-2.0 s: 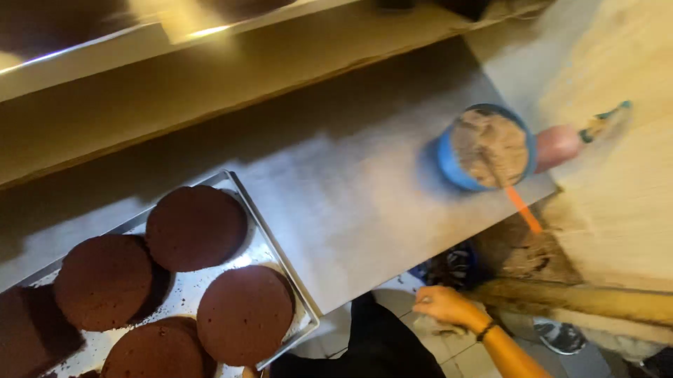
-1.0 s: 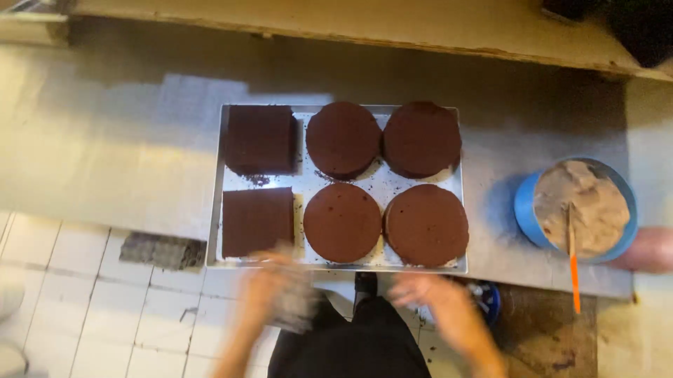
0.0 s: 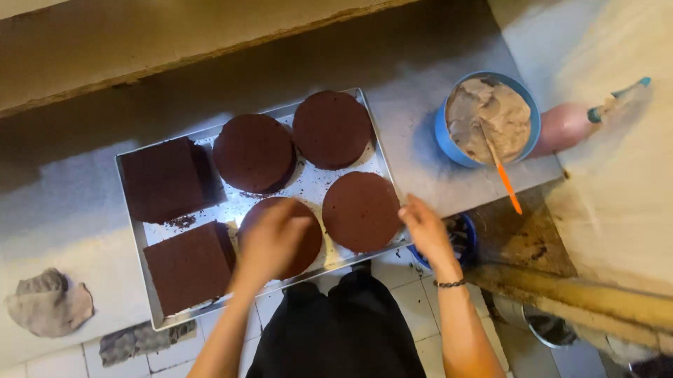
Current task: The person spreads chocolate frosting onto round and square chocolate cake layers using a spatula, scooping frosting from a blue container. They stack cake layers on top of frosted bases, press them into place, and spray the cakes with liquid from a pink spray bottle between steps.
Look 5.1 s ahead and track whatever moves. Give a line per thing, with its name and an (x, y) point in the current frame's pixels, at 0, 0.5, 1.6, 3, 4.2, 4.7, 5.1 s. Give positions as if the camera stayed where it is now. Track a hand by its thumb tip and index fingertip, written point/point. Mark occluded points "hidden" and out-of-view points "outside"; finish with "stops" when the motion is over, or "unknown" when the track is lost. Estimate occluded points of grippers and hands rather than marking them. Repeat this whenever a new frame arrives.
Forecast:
pink spray bottle: (568, 126) (568, 126) (568, 126) (568, 126) (568, 126) (559, 173) outside
round chocolate cake layer: (362, 211) (372, 206) (322, 124) stops
round chocolate cake layer: (284, 237) (284, 237) (273, 239) (241, 150) stops
square chocolate cake layer: (188, 268) (188, 268) (188, 268) (188, 269) (147, 172) stops
left hand: (296, 220)/(286, 203) (354, 209)/(331, 172) (254, 231)/(246, 210) (176, 283)/(159, 269) unknown
right hand: (404, 213)/(409, 199) (401, 210)/(404, 188) (315, 252)/(333, 228) (222, 277)/(236, 246) (544, 173)/(567, 168) (569, 134)/(562, 131) (349, 326)/(345, 304)

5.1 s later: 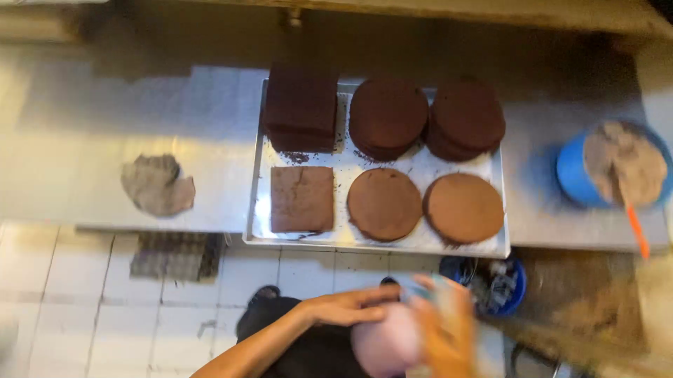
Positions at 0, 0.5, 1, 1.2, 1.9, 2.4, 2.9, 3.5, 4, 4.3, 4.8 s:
pink spray bottle: (391, 336) (243, 365) (201, 377) outside outside outside outside outside outside outside outside
left hand: (380, 311)/(395, 288) (235, 343)/(262, 360) (204, 354)/(226, 363) outside (196, 370)/(224, 372) outside outside outside outside outside outside
right hand: (428, 306)/(427, 284) (255, 322)/(269, 309) (206, 350)/(223, 338) (198, 354)/(211, 344) (213, 358)/(223, 353) outside outside outside outside outside outside

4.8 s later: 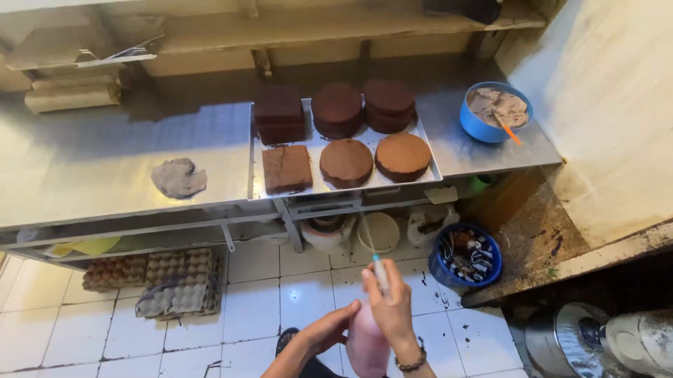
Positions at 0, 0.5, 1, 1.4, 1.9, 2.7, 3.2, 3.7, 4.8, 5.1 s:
pink spray bottle: (368, 334) (417, 334) (431, 331) (433, 330) (427, 330) (428, 329) (432, 325) (367, 263) hidden hidden
orange-handled spatula: (506, 127) (506, 127) (506, 127) (506, 127) (506, 127) (506, 127) (506, 127) (506, 127) (511, 117) (548, 74)
left hand: (353, 303)/(370, 315) (405, 301)/(416, 316) (421, 297)/(432, 314) (422, 296)/(432, 312) (415, 297)/(428, 313) (416, 293)/(428, 313) (419, 289)/(432, 307) (378, 298)/(355, 240) (310, 186)/(303, 174) (459, 157)/(448, 144)
right hand: (366, 277)/(368, 271) (426, 276)/(427, 272) (445, 273)/(447, 270) (447, 272)/(448, 270) (434, 276)/(435, 266) (437, 272)/(438, 266) (440, 266)/(442, 264) (362, 230)/(366, 212) (511, 135)/(525, 133) (561, 85)/(556, 88)

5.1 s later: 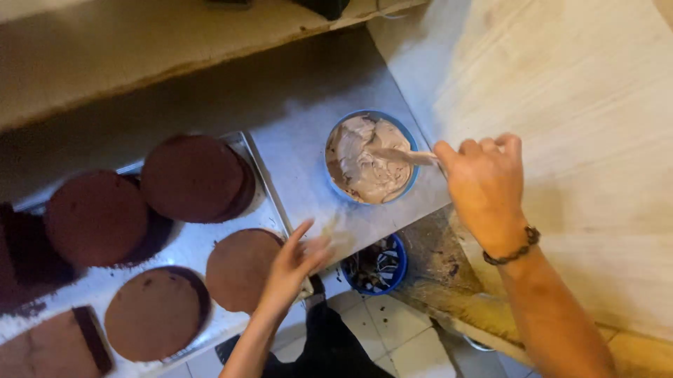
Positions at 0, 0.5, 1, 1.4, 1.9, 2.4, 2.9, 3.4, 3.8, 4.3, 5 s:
orange-handled spatula: (423, 159) (395, 190) (342, 248) (314, 262) (381, 188) (351, 247) (294, 295) (282, 290) (282, 293) (274, 315) (321, 283)
left hand: (322, 254)/(309, 222) (357, 227)/(326, 191) (349, 322)/(356, 294) (313, 355)/(324, 322) (366, 229)/(331, 191) (358, 302)/(354, 264) (334, 326)/(331, 295) (332, 331)/(329, 302) (333, 333)/(331, 305) (324, 338)/(322, 313) (326, 341)/(326, 316)
right hand: (444, 158)/(438, 160) (407, 188)/(405, 190) (363, 256)/(359, 243) (362, 266)/(352, 256) (390, 179)/(395, 183) (368, 250)/(362, 238) (333, 281)/(298, 277) (312, 286)/(285, 273) (318, 282)/(287, 274) (313, 300)/(284, 289) (361, 277)/(343, 258)

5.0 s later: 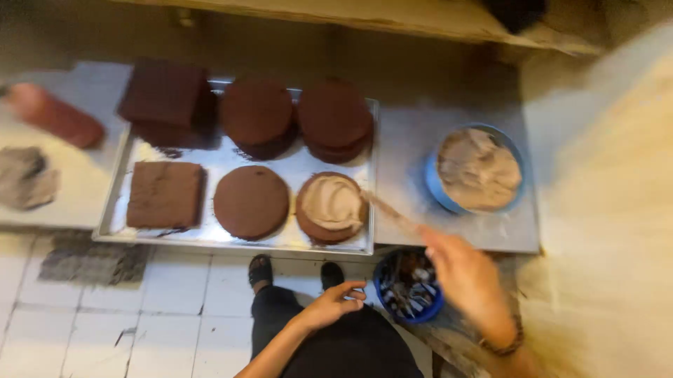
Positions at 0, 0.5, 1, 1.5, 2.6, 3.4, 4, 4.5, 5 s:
orange-handled spatula: (411, 225) (553, 170) (508, 177) (463, 213) (288, 193) (484, 210) (282, 213) (280, 208) (270, 213)
left hand: (358, 307)/(364, 290) (417, 248)/(416, 203) (434, 224)/(414, 185) (437, 228)/(418, 191) (282, 313)/(293, 286) (316, 315)/(326, 292) (296, 311)/(304, 287) (279, 307)/(288, 282) (292, 303)/(300, 281)
right hand: (437, 248)/(427, 226) (591, 175)/(571, 165) (530, 176)/(516, 179) (480, 228)/(472, 222) (320, 210)/(316, 200) (497, 212)/(490, 210) (306, 229)/(298, 216) (303, 224)/(291, 207) (286, 231)/(273, 214)

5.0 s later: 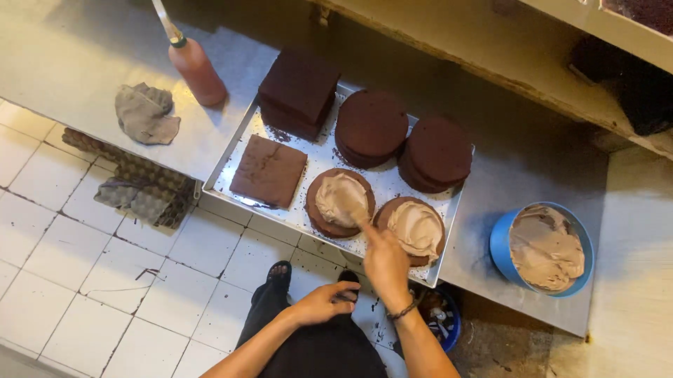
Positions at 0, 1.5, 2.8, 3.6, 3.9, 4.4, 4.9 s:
orange-handled spatula: (363, 223) (556, 290) (297, 191) (239, 201) (264, 170) (244, 223) (294, 230)
left hand: (350, 309)/(358, 290) (504, 297)/(483, 253) (166, 260)/(183, 243) (150, 255)/(167, 237) (159, 247)/(177, 228) (159, 258)/(175, 241) (163, 252)/(179, 235)
right hand: (373, 244)/(364, 224) (581, 308)/(565, 298) (292, 217)/(299, 199) (239, 232)/(243, 206) (268, 197)/(266, 179) (248, 247)/(244, 218) (293, 247)/(301, 244)

